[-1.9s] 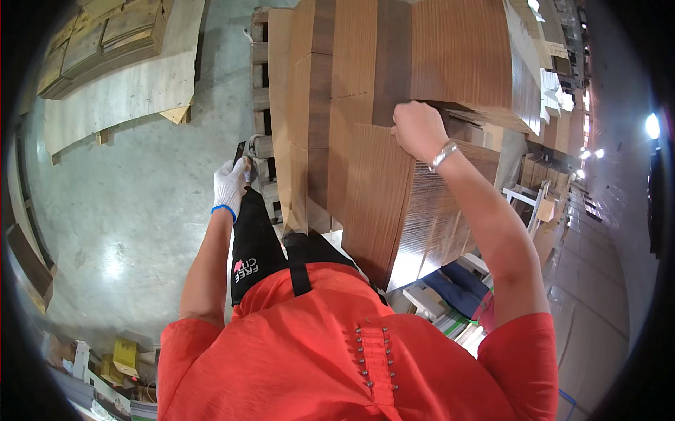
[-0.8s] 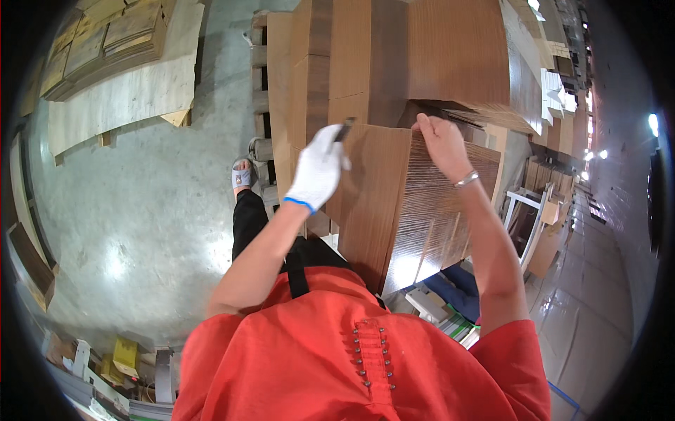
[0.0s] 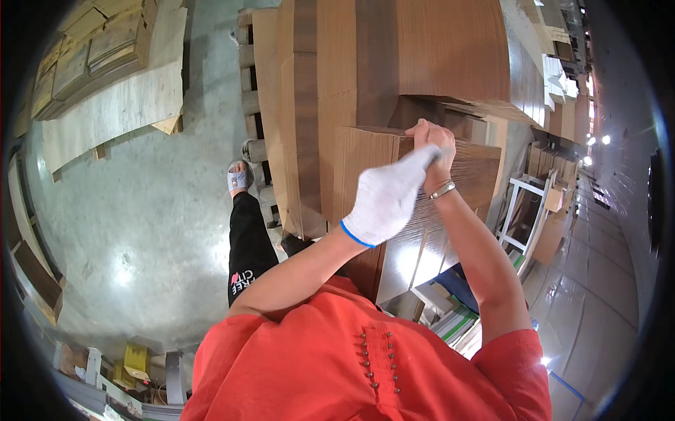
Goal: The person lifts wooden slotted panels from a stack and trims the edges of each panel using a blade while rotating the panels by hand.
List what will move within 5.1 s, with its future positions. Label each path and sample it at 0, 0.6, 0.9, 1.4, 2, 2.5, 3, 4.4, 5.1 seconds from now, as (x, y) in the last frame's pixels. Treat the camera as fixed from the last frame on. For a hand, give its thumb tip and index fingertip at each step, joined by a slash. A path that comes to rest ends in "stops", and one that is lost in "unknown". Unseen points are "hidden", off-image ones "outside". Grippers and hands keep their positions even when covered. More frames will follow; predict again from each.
small dark metal blade: (432, 156) (462, 158) (469, 181) (370, 131) (366, 127) (294, 112) (192, 157) (310, 290) (340, 264)
bundle of brown wooden panels: (388, 208) (388, 197) (387, 200) (392, 209) (393, 203) (440, 158) (422, 152) (370, 239) (378, 235)
left hand: (405, 162)/(413, 141) (410, 172)/(425, 145) (425, 191)/(437, 175) (365, 144)/(366, 128) (373, 132)/(375, 130) (302, 123)/(301, 124) (193, 165)/(199, 174) (313, 298)/(317, 292) (347, 272)/(341, 261)
right hand: (420, 121)/(412, 139) (422, 125)/(414, 137) (422, 124)/(412, 140) (421, 125)/(413, 142) (398, 123)/(399, 141) (348, 126)/(351, 123) (334, 104)/(332, 103) (346, 256)/(366, 245) (349, 245)/(362, 233)

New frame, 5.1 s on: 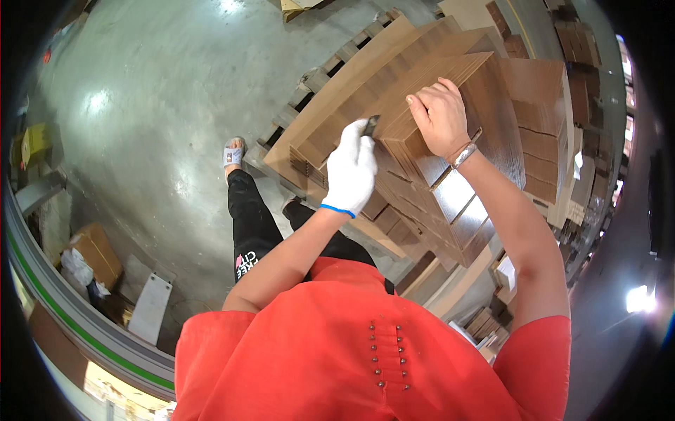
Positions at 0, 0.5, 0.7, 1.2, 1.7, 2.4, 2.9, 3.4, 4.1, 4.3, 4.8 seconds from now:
small dark metal blade: (370, 126) (404, 124) (360, 121) (379, 123) (340, 121) (346, 121) (373, 129) (424, 135) (359, 126) (352, 125) (350, 123)
bundle of brown wooden panels: (438, 116) (436, 119) (428, 117) (429, 118) (421, 127) (417, 128) (427, 122) (426, 121) stops
left hand: (368, 141)/(369, 129) (384, 137)/(382, 120) (365, 134)/(364, 122) (378, 141)/(377, 128) (339, 131)/(339, 123) (347, 133)/(350, 126) (373, 148)/(370, 128) (405, 159)/(411, 133) (357, 139)/(357, 129) (346, 136)/(345, 127) (368, 132)/(371, 118)
right hand: (409, 99)/(419, 112) (416, 96)/(423, 108) (418, 97)/(425, 110) (420, 98)/(428, 112) (394, 147)/(397, 136) (400, 128)/(401, 115) (441, 97)/(434, 101) stops

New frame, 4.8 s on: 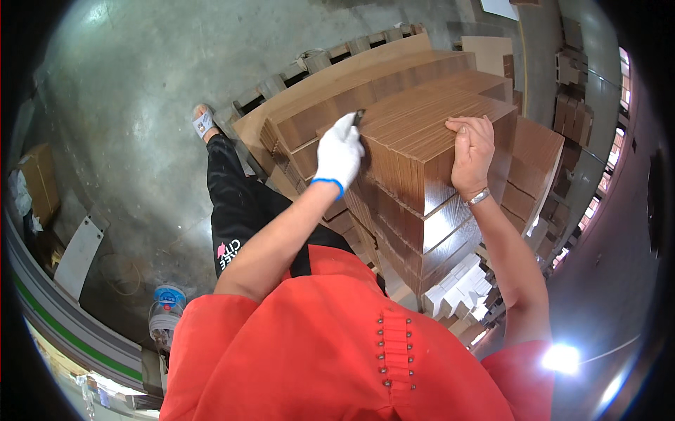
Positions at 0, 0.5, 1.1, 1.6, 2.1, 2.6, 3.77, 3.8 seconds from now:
small dark metal blade: (358, 118) (362, 122) (438, 160) (354, 122) (353, 124) (379, 135) (350, 114) (351, 116)
left hand: (374, 134)/(380, 121) (364, 139)/(369, 125) (408, 180)/(423, 157) (348, 135)/(352, 124) (351, 136)/(357, 125) (373, 151)/(379, 131) (349, 122)/(355, 116) (349, 124)/(355, 118)

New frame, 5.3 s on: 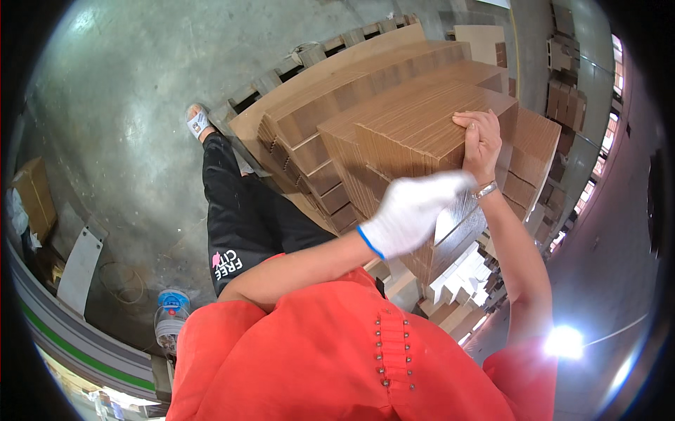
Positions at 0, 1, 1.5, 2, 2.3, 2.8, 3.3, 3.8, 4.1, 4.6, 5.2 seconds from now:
small dark metal blade: (468, 182) (200, 114) (171, 126) (157, 125) (153, 138) (153, 128) (241, 101) (319, 97) (335, 113) (351, 124) (356, 124)
bundle of brown wooden panels: (439, 140) (444, 152) (446, 138) (446, 134) (440, 120) (423, 110) (412, 113) (462, 134) (455, 139) (447, 133) (439, 134)
left hand: (445, 200)/(458, 184) (198, 130)/(207, 116) (171, 139)/(178, 127) (159, 140)/(165, 128) (153, 143)/(167, 148) (160, 148)/(164, 134) (245, 122)/(248, 108) (311, 108)/(320, 105) (331, 120)/(332, 129) (346, 132)/(343, 135) (355, 137)/(352, 144)
right hand: (470, 126)/(458, 125) (419, 141)/(420, 141) (374, 132)/(380, 130) (356, 125)/(360, 122) (347, 123)/(349, 126) (327, 113)/(334, 111) (320, 123)/(323, 119) (442, 109)/(445, 121) (446, 121)/(447, 133) (453, 126)/(451, 132) (459, 126)/(453, 132)

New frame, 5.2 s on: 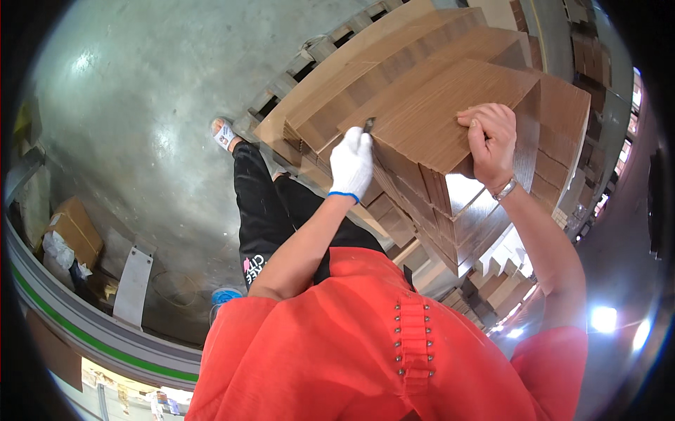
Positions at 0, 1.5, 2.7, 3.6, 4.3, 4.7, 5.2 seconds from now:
small dark metal blade: (368, 125) (361, 117) (447, 155) (359, 131) (371, 118) (485, 191) (379, 126)
bundle of brown wooden panels: (451, 132) (450, 129) (455, 131) (450, 147) (455, 135) stops
left hand: (368, 140)/(368, 145) (355, 131)/(355, 139) (429, 177)/(440, 153) (356, 147)/(363, 135) (369, 133)/(371, 118) (445, 200)/(458, 175) (380, 142)/(386, 133)
right hand: (472, 121)/(466, 127) (478, 123)/(470, 125) (479, 122)/(470, 125) (424, 162)/(425, 150) (478, 117)/(468, 116) (480, 121)/(469, 120) (482, 123)/(470, 122)

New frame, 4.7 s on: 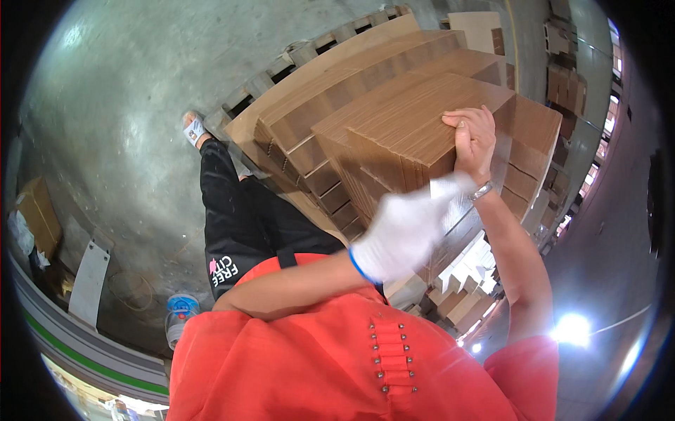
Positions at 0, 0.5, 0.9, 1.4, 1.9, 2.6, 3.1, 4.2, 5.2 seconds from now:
small dark metal blade: (466, 184) (358, 124) (388, 133) (335, 139) (134, 166) (143, 166) (122, 126) (123, 46) (126, 69)
bundle of brown wooden panels: (433, 134) (438, 137) (436, 140) (419, 127) (413, 114) (409, 106) (408, 102) (397, 115) (397, 115)
left hand: (426, 192)/(439, 169) (358, 140)/(364, 131) (380, 146)/(388, 133) (331, 159)/(338, 141) (137, 185)/(149, 164) (146, 186)/(159, 169) (123, 148)/(140, 138) (115, 67)/(130, 66) (123, 84)/(134, 91)
right hand: (460, 123)/(448, 123) (461, 125)/(449, 125) (461, 125)/(449, 123) (430, 125)/(429, 125) (334, 141)/(339, 122) (322, 139)/(325, 136) (341, 139)/(351, 114) (401, 152)/(441, 144) (407, 151)/(409, 140)

